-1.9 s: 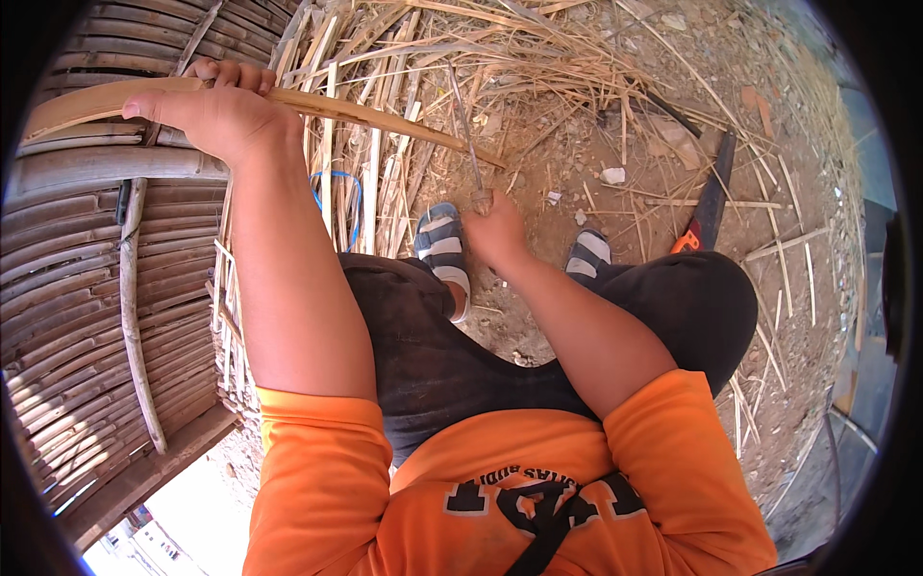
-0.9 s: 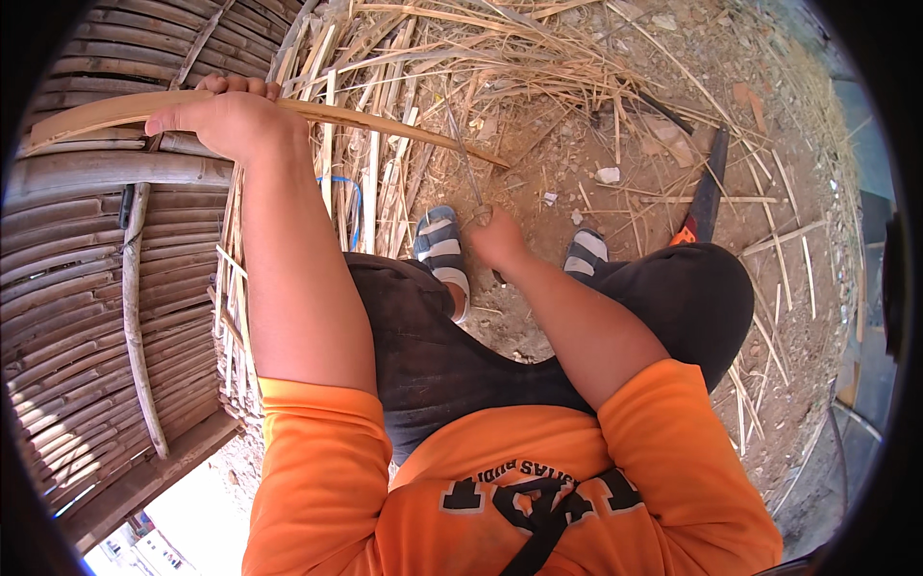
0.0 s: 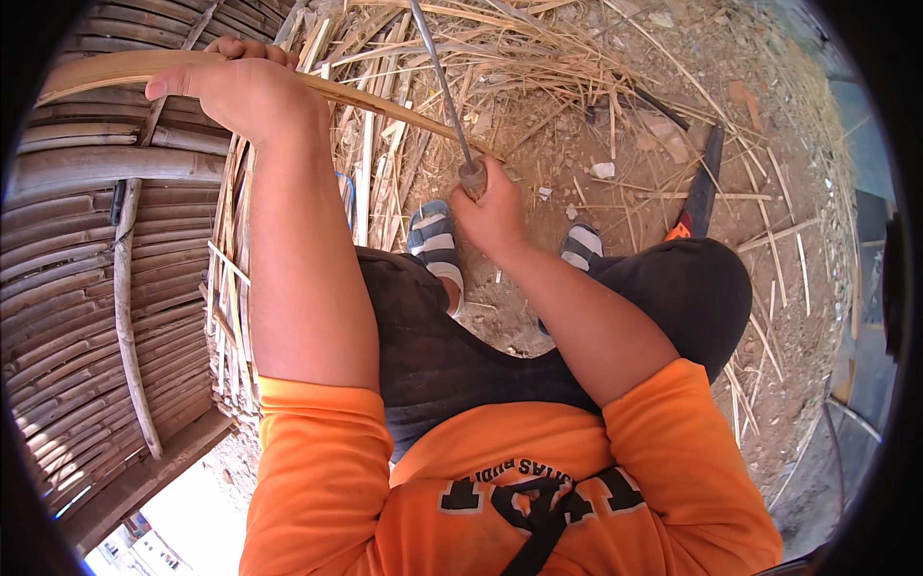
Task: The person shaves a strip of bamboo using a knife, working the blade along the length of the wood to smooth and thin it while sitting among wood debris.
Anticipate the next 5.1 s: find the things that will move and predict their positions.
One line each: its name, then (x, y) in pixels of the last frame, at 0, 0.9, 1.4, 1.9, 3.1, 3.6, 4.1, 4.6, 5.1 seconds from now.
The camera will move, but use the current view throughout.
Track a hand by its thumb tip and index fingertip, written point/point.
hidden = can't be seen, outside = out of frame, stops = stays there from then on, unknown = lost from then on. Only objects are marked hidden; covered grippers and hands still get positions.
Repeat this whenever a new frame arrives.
long bamboo strip: (320, 86) (320, 91) (325, 85) (320, 90) (284, 110) (284, 105) (282, 111) stops
knife with wooden handle: (460, 132) (477, 176) (469, 167) (472, 130) (455, 192) (459, 178) (496, 208) (438, 174) (460, 188)
left hand: (147, 110)/(240, 58) (149, 112)/(241, 64) (148, 114)/(241, 64) (152, 108)/(245, 62) (106, 124)/(193, 71) (113, 119)/(200, 76) (113, 130)/(196, 95) (114, 130)/(190, 88) (112, 125)/(191, 80)
right hand: (457, 200)/(468, 186) (480, 223)/(490, 213) (478, 214)/(490, 199) (463, 190)/(475, 182) (467, 232)/(477, 225) (456, 221)/(459, 216) (489, 249)/(496, 253) (456, 222)/(468, 205) (457, 224)/(463, 225)

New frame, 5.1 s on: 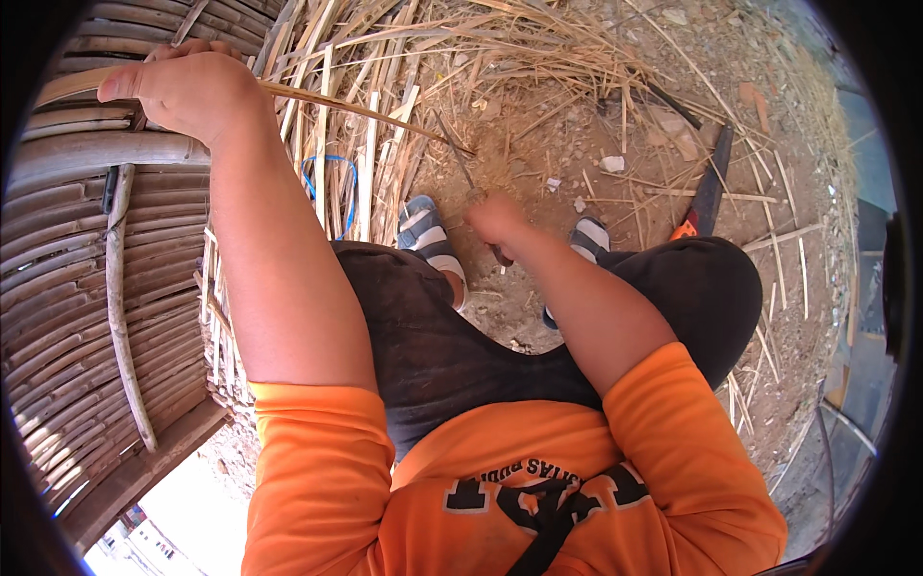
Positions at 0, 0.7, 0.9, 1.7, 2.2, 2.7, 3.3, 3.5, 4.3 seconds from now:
long bamboo strip: (283, 89) (278, 95) (276, 95) (278, 103) (274, 101) (274, 98) (270, 99) stops
knife with wooden handle: (467, 176) (475, 177) (427, 151) (457, 188) (431, 149) (434, 151) (447, 164) (432, 159) (492, 204)
left hand: (97, 107)/(185, 56) (93, 123)/(178, 76) (95, 124)/(178, 74) (93, 132)/(172, 79) (92, 128)/(167, 80) (95, 128)/(169, 77) (93, 130)/(169, 75) (94, 139)/(165, 89) (92, 140)/(165, 89)
right hand: (463, 214)/(470, 214) (470, 217)/(474, 217) (443, 204)/(456, 189) (461, 225)/(472, 213) (442, 210)/(456, 187) (440, 203)/(451, 190) (446, 211)/(455, 204) (446, 215)/(456, 199) (480, 237)/(489, 241)

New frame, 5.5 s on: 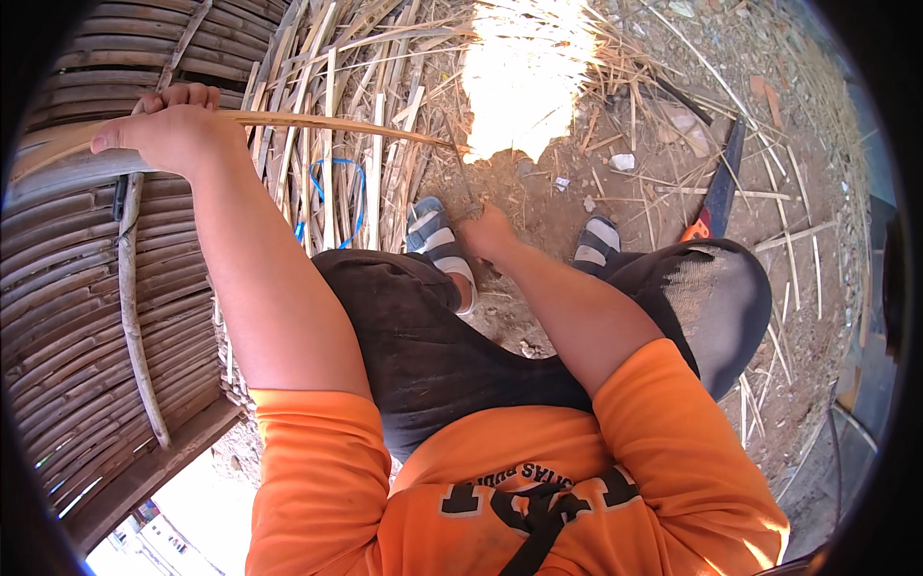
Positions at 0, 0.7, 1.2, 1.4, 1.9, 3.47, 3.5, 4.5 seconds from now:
knife with wooden handle: (466, 186) (499, 175) (472, 179) (456, 180) (459, 172) (402, 139) (398, 136) (454, 169)
left hand: (92, 161)/(160, 112) (88, 157)/(161, 101) (92, 150)/(166, 98) (95, 154)/(166, 101) (95, 152)/(171, 95) (93, 152)/(171, 96) (94, 153)/(171, 97) (86, 155)/(163, 92)
right hand: (464, 223)/(474, 214) (485, 212)/(491, 218) (465, 218)/(471, 221) (450, 212)/(457, 214) (456, 206)/(464, 207) (412, 191)/(423, 192) (413, 189)/(423, 190) (458, 211)/(464, 210)

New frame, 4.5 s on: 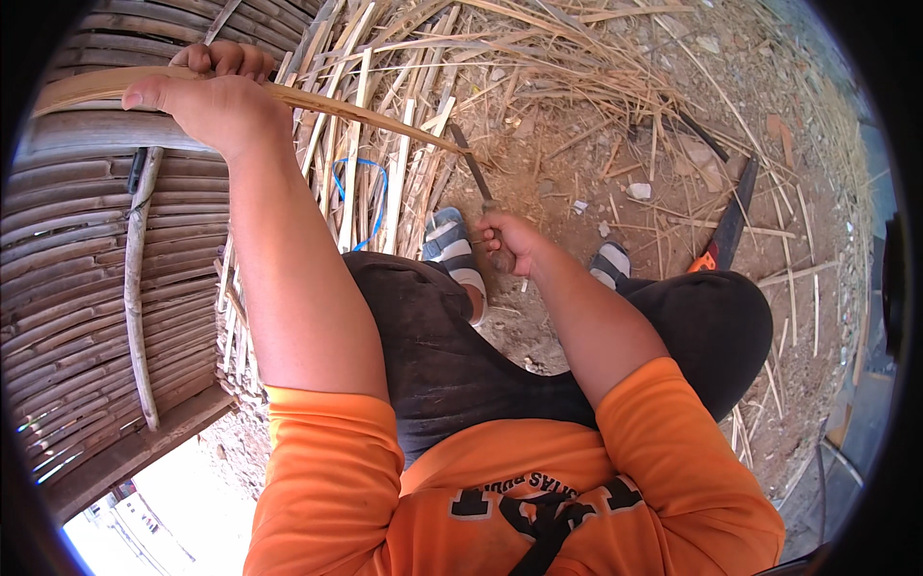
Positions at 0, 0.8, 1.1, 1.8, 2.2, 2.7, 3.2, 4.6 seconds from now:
long bamboo strip: (293, 96) (305, 93) (301, 96) (296, 96) (299, 99) (311, 91) (307, 94) (288, 104)
knife with wooden handle: (480, 183) (417, 143) (515, 185) (479, 189) (513, 197) (467, 186) (489, 188) (457, 185)
left hand: (119, 114)/(210, 64) (119, 112)/(214, 59) (118, 116)/(211, 63) (119, 117)/(209, 60) (117, 118)/(205, 62) (113, 100)/(218, 42) (113, 107)/(215, 44) (107, 131)/(198, 66)
right hand: (479, 224)/(485, 224) (426, 198)/(436, 197) (494, 212)/(500, 213) (472, 226)/(475, 227) (490, 225)/(493, 227) (471, 227)/(479, 227) (470, 219)/(477, 221) (455, 225)/(458, 223)

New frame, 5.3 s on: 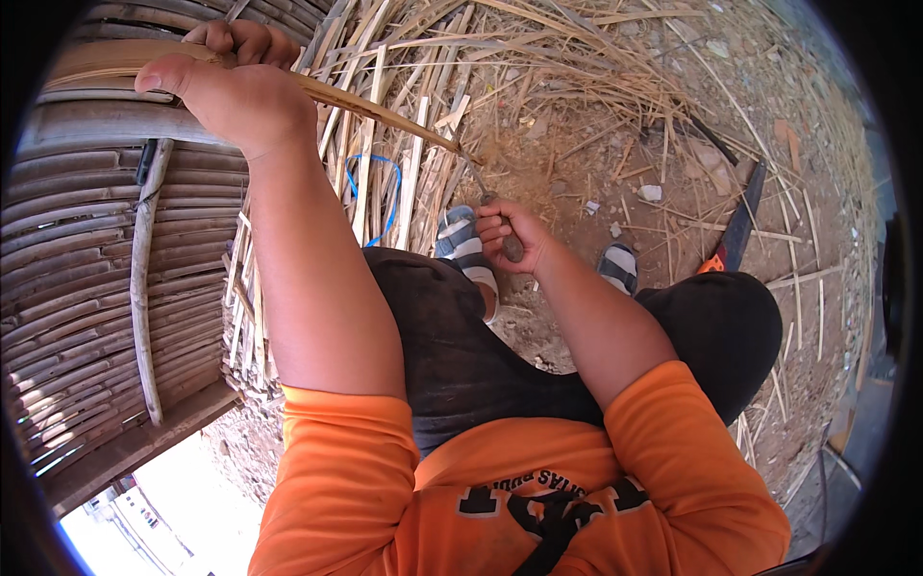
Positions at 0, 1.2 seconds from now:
long bamboo strip: (320, 91) (419, 22)
knife with wooden handle: (482, 187) (748, 19)
left hand: (128, 108)/(226, 48) (183, 150)/(207, 132)
right hand: (478, 209)/(488, 211) (683, 5)/(689, 10)

